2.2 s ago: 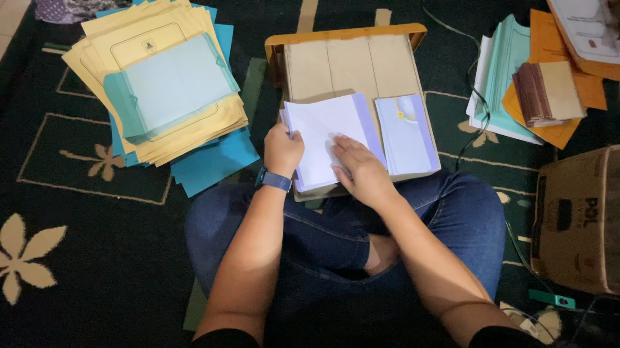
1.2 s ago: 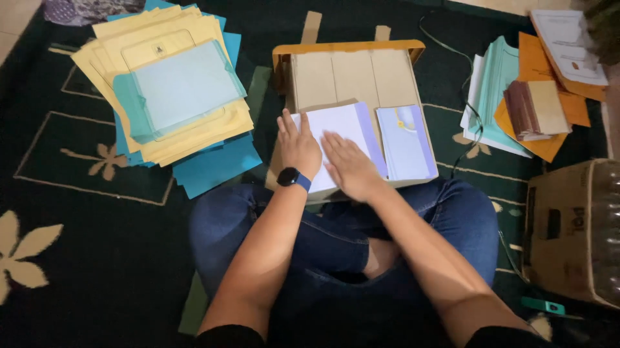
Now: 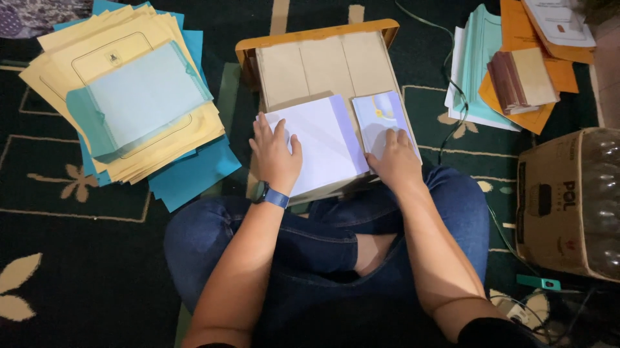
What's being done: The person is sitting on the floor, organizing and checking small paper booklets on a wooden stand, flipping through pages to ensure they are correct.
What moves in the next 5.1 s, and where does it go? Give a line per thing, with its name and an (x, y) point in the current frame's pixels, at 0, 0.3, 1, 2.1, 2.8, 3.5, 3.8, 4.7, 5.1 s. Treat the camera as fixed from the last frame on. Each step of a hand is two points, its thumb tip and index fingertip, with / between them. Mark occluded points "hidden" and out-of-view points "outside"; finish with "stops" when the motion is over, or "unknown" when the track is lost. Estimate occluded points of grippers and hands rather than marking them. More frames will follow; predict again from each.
lavender folded paper booklet: (385, 130) (383, 133) (363, 128) (305, 152) (297, 157) stops
lavender folded paper booklet: hidden hidden (360, 154) (360, 154) (360, 154) (360, 154) (360, 154) (372, 137) (298, 147)
left hand: (293, 138)/(282, 121) (292, 139)/(285, 124) (299, 136)/(302, 132) (275, 147)/(260, 137) (270, 145)/(251, 115) (275, 141)/(263, 114) (283, 148)/(292, 128) (296, 150)/(300, 136) (293, 137)/(289, 127)
right hand: (367, 156)/(392, 131) (369, 161)/(396, 128) (377, 149)/(379, 130) (315, 177)/(308, 154) (309, 179)/(302, 151) (302, 178)/(291, 149) (341, 153)/(335, 149) (373, 143)/(375, 141) (340, 150)/(348, 136)

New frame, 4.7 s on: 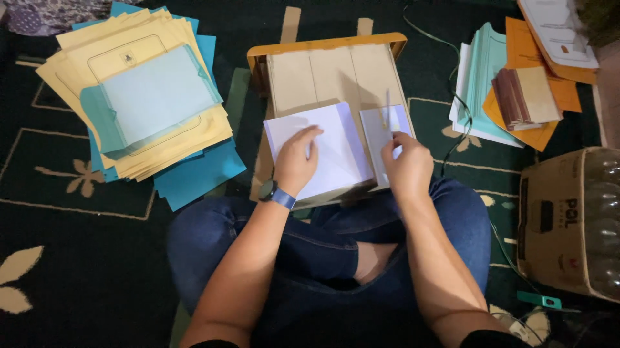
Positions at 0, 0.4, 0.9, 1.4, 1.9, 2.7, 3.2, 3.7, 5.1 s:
lavender folded paper booklet: (391, 130) (319, 141) (327, 137) (330, 136) (324, 147) (317, 153) stops
lavender folded paper booklet: (376, 140) (376, 140) (376, 140) (376, 140) (376, 140) (376, 140) (376, 140) (396, 146) (327, 151)
left hand: (314, 147)/(319, 134) (311, 135)/(308, 126) (325, 134)/(308, 123) (293, 134)/(288, 132) (290, 146)/(281, 121) (298, 149)/(292, 129) (293, 146)/(287, 126) (298, 147)/(292, 128) (337, 148)/(312, 117)
right hand: (388, 143)/(390, 141) (356, 148)/(364, 135) (350, 150)/(346, 153) (373, 137)/(376, 141) (364, 145)/(369, 144) (316, 145)/(305, 123) (378, 149)/(378, 143) (376, 159)/(394, 152) (348, 153)/(343, 155)

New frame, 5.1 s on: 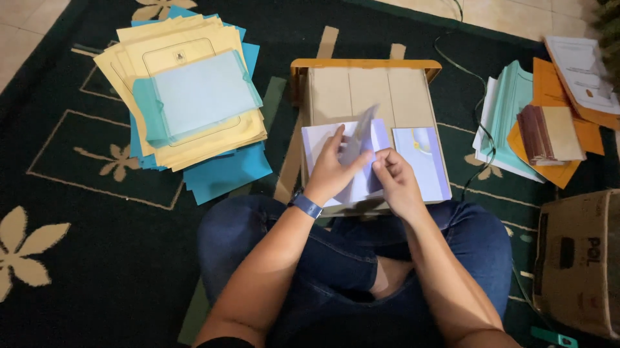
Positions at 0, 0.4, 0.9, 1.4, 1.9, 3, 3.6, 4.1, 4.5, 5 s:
lavender folded paper booklet: (361, 155) (366, 147) (355, 159) (348, 162) stops
lavender folded paper booklet: (420, 163) (420, 163) (420, 163) (420, 163) (420, 163) (420, 163) (425, 166) (422, 165) (420, 165) (399, 138)
left hand: (368, 155)/(345, 123) (334, 146)/(331, 142) (325, 158)/(319, 155) (323, 165)/(319, 140) (325, 166)/(317, 139) (334, 165)/(341, 141) (334, 163)/(341, 138) (334, 161)/(340, 136) (334, 160)/(341, 136) (368, 165)/(363, 147)
right hand: (377, 161)/(372, 162) (415, 152)/(423, 141) (396, 164)/(397, 153) (389, 170)/(388, 159) (341, 150)/(336, 125) (401, 188)/(437, 170) (410, 185)/(422, 184) (398, 191)/(419, 178) (401, 189)/(415, 186) (395, 177)/(396, 167)

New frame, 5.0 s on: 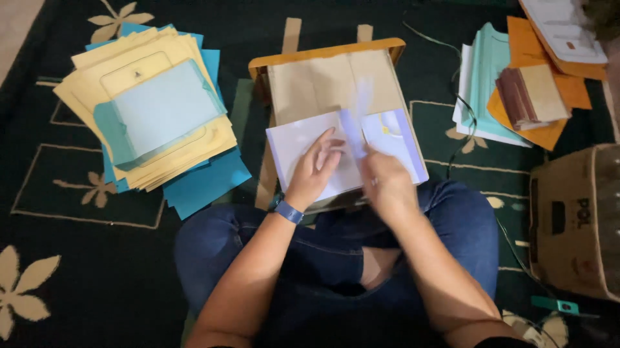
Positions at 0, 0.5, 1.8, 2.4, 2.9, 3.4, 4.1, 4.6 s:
lavender folded paper booklet: (359, 123) (329, 143) (318, 150) (311, 158) stops
left hand: (338, 155)/(332, 136) (322, 147)/(295, 121) (291, 153)/(278, 138) (295, 158)/(297, 138) (299, 158)/(294, 138) (292, 150)/(271, 127) (308, 150)/(303, 133) (318, 157)/(312, 141)
right hand: (364, 164)/(364, 153) (351, 163)/(348, 162) (355, 168)/(371, 134) (341, 178)/(327, 151) (310, 154)/(298, 130) (346, 161)/(352, 132) (379, 165)/(400, 146) (374, 170)/(394, 154)

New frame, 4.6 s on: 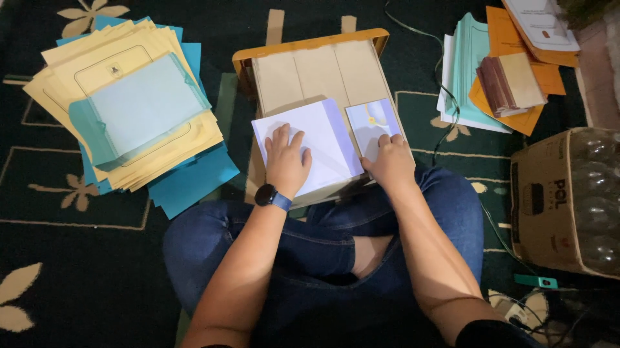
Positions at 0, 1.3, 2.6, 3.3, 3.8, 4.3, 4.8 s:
lavender folded paper booklet: (377, 135) (317, 140) (296, 149) stops
left hand: (307, 150)/(301, 133) (321, 154)/(300, 118) (295, 148)/(281, 123) (290, 148)/(275, 123) (279, 141)/(246, 127) (290, 152)/(281, 123) (297, 148)/(292, 127)
right hand: (363, 161)/(383, 144) (327, 160)/(320, 154) (337, 148)/(349, 125) (304, 150)/(287, 126) (333, 147)/(344, 121) (371, 137)/(377, 116) (361, 151)/(378, 139)

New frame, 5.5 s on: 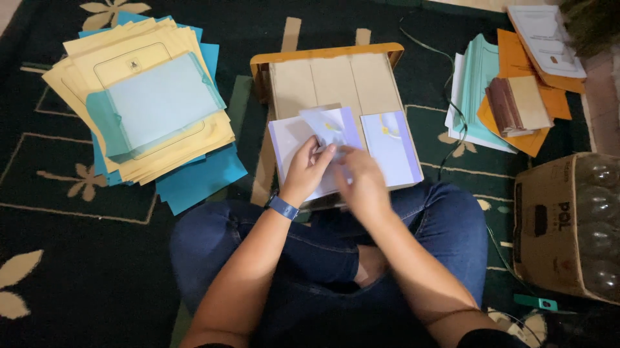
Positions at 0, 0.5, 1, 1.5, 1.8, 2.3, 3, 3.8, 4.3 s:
lavender folded paper booklet: (335, 147) (327, 147) (326, 145) (319, 154) stops
left hand: (330, 149)/(328, 140) (319, 141)/(303, 116) (299, 149)/(291, 140) (296, 157)/(279, 125) (298, 159)/(281, 133) stops
right hand: (342, 167)/(343, 160) (335, 165)/(331, 158) (358, 152)/(365, 141) (350, 163)/(356, 136) (317, 173)/(310, 148) (316, 174)/(312, 148) (333, 166)/(328, 147) (374, 164)/(390, 147) (384, 165)/(391, 157)

